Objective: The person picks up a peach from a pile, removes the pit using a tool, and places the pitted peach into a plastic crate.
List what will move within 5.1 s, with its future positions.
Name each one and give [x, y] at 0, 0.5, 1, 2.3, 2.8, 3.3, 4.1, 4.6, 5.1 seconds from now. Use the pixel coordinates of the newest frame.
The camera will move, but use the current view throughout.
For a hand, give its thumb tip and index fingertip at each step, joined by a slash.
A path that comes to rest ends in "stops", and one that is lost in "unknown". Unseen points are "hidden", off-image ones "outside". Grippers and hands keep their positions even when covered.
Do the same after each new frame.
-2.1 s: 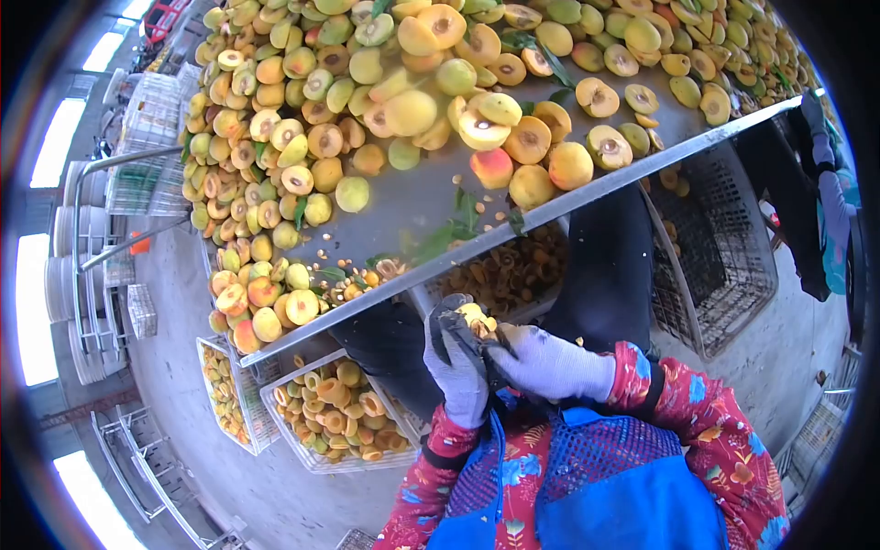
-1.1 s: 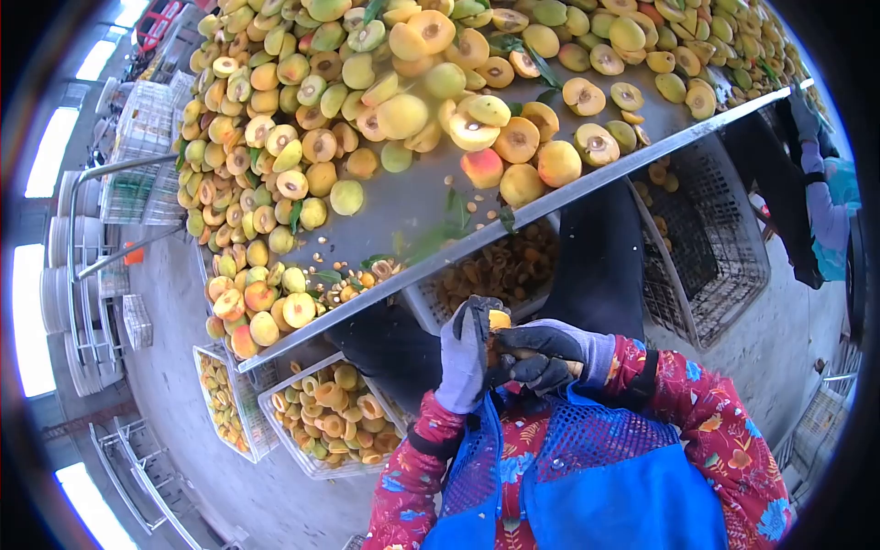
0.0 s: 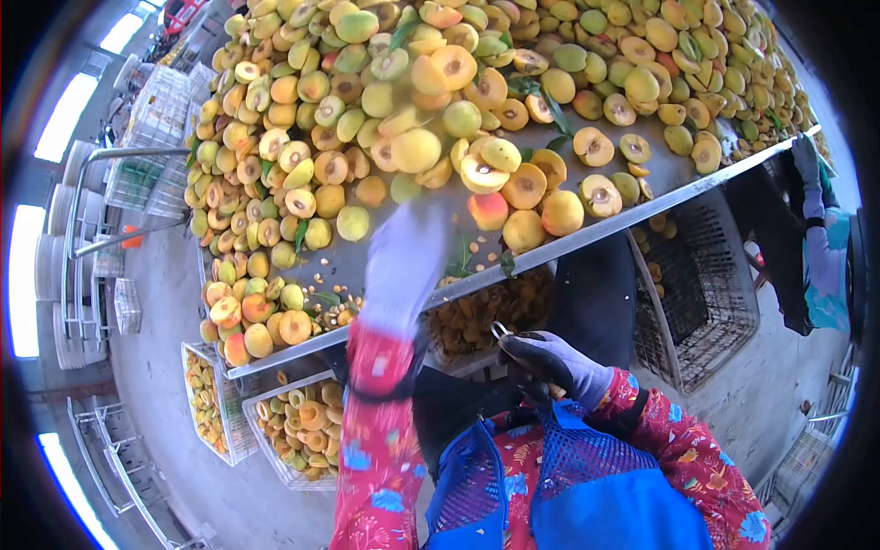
metal loop pitting tool: [517, 349] [511, 320] [477, 343] [480, 379] [487, 361] [473, 333] [470, 358] [474, 366] [504, 391]
pale yellow peach half: [483, 175] [462, 275] [455, 333] [403, 345] hidden hidden hidden hidden hidden
small yellow-green peach half: [353, 223] [353, 223] [353, 223] [353, 223] [351, 221] [416, 311] [450, 340] [449, 347] [476, 352]
left hand: [439, 224]/[429, 211] [440, 267]/[444, 249] [436, 323]/[442, 307] [399, 345]/[391, 329] [350, 248]/[329, 229] [412, 338]/[400, 275] [415, 336]/[434, 314] [418, 358]/[431, 328] [449, 344]/[474, 337]
right hand: [512, 339]/[508, 366] [517, 338]/[522, 327] [482, 364]/[495, 348] [478, 354]/[478, 393] [482, 342]/[473, 372] [481, 350]/[484, 339] [466, 380]/[479, 362] [461, 380]/[473, 379] [483, 361]/[482, 397]

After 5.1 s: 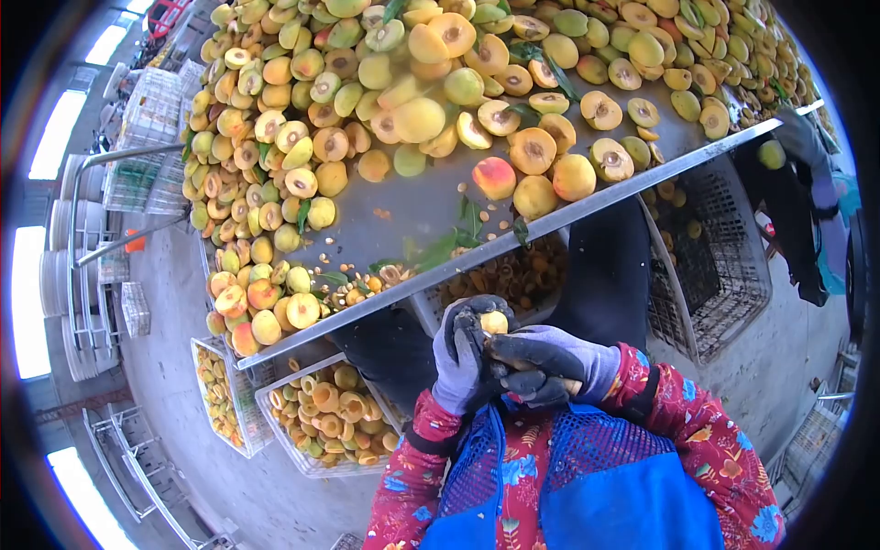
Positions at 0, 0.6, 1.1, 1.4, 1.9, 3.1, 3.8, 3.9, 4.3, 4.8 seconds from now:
metal loop pitting tool: [525, 364] [511, 341] [522, 324] [523, 295] [536, 279] [541, 295] [515, 313] [512, 320] [507, 343] [521, 358]
small yellow-green peach half: [492, 324] [424, 347] hidden hidden hidden hidden hidden hidden hidden hidden
red-blushed peach half: [494, 177] [494, 177] [494, 177] [494, 177] [494, 177] [496, 176] [477, 306] [480, 317] [486, 324] [498, 322]
left hand: [465, 316]/[491, 308] [407, 335]/[399, 323] [471, 331]/[467, 315] [480, 321]/[473, 309] [479, 326]/[481, 323] [493, 201]/[488, 163] [436, 289]/[478, 267] [442, 298]/[480, 275] [445, 312]/[478, 300] [464, 300]/[502, 302]
right hand: [502, 333]/[502, 372] [504, 323]/[496, 354] [506, 313]/[502, 332] [524, 305]/[524, 305] [532, 289]/[531, 290] [540, 300]/[541, 320] [522, 339]/[537, 311] [518, 347]/[534, 318] [492, 361]/[502, 367] [511, 338]/[516, 374]

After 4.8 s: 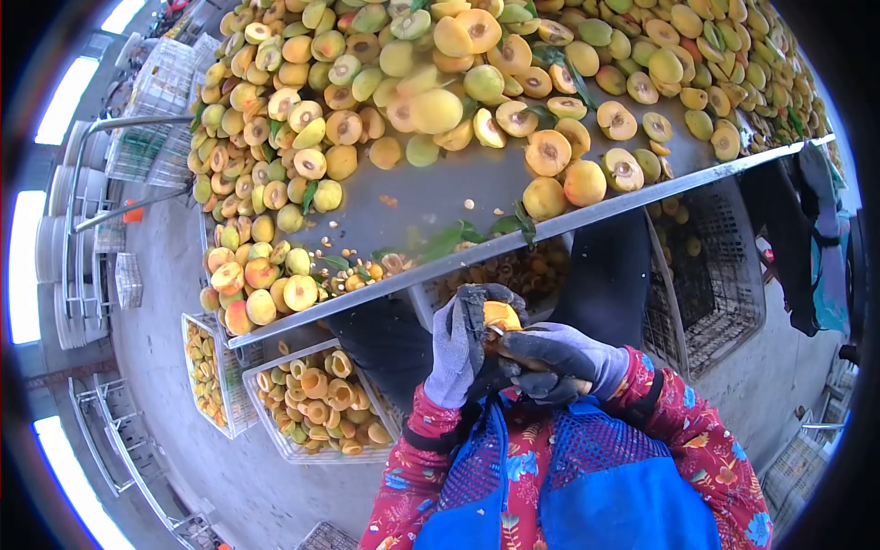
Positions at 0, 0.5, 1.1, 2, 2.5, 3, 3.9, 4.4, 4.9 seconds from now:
metal loop pitting tool: [523, 356] [540, 325] [525, 328] [535, 345] [533, 352] [508, 333] [500, 333] [488, 340] [488, 344]
red-blushed peach half: [499, 319] [455, 301] [468, 315] [466, 335] [468, 335] [462, 336] [456, 336] [461, 333] [463, 332]
left hand: [470, 294]/[507, 299] [423, 283]/[452, 273] [488, 315]/[480, 299] [480, 329]/[483, 313] [485, 333]/[487, 318] [478, 335]/[479, 322] [422, 316]/[455, 307] [459, 322]/[463, 309] [455, 317]/[456, 305]
right hand: [514, 335]/[516, 372] [540, 304]/[529, 335] [513, 318]/[505, 346] [525, 321]/[523, 359] [521, 336]/[525, 370] [511, 344]/[513, 312] [500, 357]/[512, 331] [495, 361]/[503, 330] [489, 370]/[497, 344]

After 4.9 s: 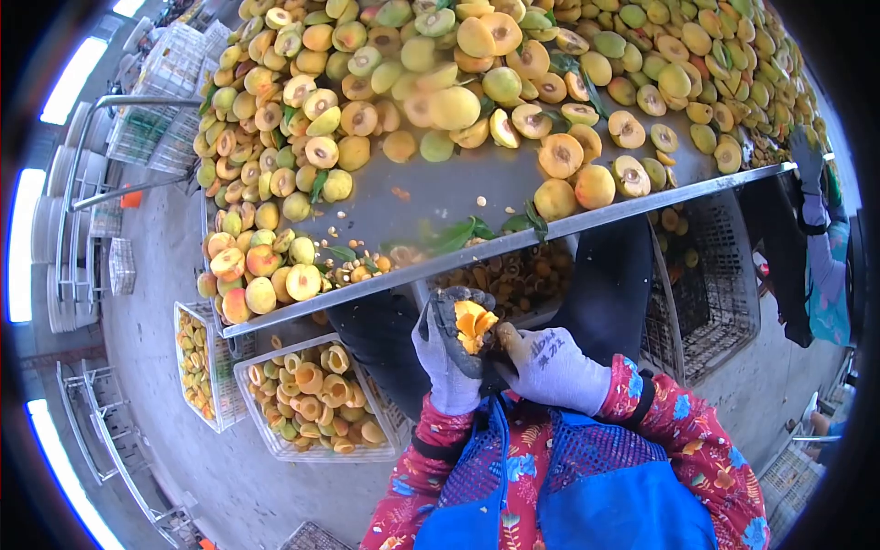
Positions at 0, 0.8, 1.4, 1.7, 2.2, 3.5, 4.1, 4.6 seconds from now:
metal loop pitting tool: [498, 338] [515, 319] [561, 294] [559, 272] [511, 305] [528, 307] [524, 319] [524, 321]
red-blushed peach half: [473, 326] [368, 324] hidden hidden hidden hidden hidden hidden
large yellow peach half: [452, 109] [452, 109] [444, 74] [430, 186] [485, 288] [489, 293] [507, 308] [503, 299]
left hand: [470, 308]/[471, 296] [357, 321]/[340, 309] [454, 120]/[469, 87] [425, 201]/[428, 188] [434, 277]/[465, 256] [497, 337]/[466, 282] [490, 296]/[505, 273] [488, 300]/[492, 279]
right hand: [499, 365]/[507, 339] [517, 336]/[525, 332] [566, 305]/[565, 296] [562, 293]/[560, 275] [515, 329]/[533, 312] [523, 313]/[521, 340] [520, 344]/[539, 327] [513, 332]/[518, 344]

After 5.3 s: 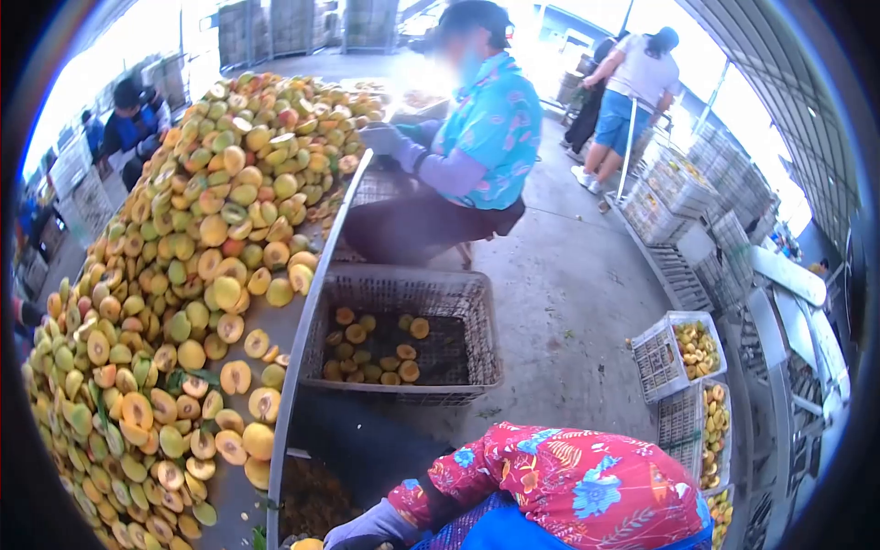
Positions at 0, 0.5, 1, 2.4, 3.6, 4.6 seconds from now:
metal loop pitting tool: hidden hidden hidden [292, 534] outside outside
large yellow peach half: [307, 544] outside outside hidden hidden hidden
left hand: [296, 540]/[285, 531] [333, 504]/[321, 494] outside [175, 490]/[147, 501] outside outside
right hand: outside outside outside [292, 537]/[307, 542] outside outside

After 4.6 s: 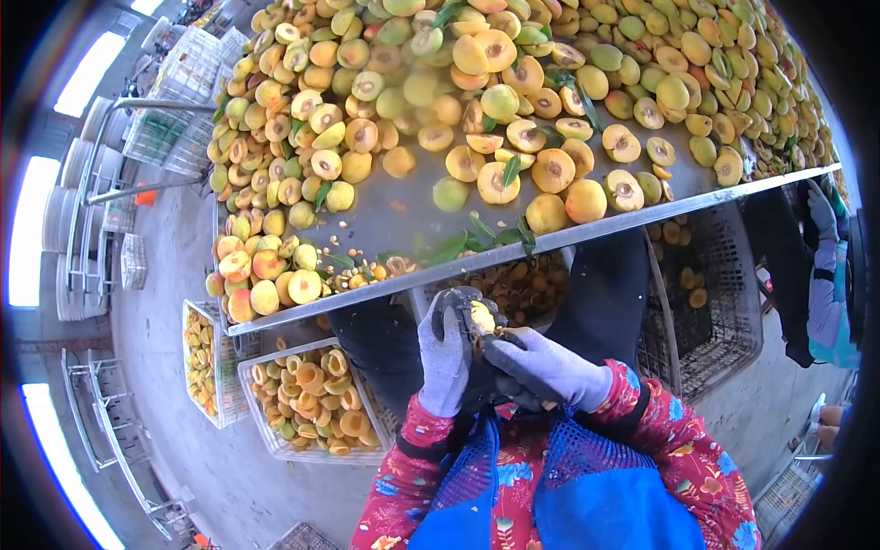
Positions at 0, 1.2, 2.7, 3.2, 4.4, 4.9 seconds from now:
metal loop pitting tool: [506, 337] [565, 291] [550, 310] [548, 299] [556, 316] [561, 344]
pale yellow peach half: [498, 183] [522, 186] [532, 297] [538, 261] [547, 286] [528, 299]
left hand: [452, 299]/[477, 296] [514, 203]/[490, 167] [507, 299]/[504, 265] [497, 273]/[503, 246] [525, 293]/[520, 270] [501, 296]/[513, 282]
right hand: [483, 347]/[487, 371] [568, 295]/[563, 311] [547, 327]/[552, 315] [551, 327]/[562, 299] [548, 315]/[545, 337] [559, 323]/[558, 358]

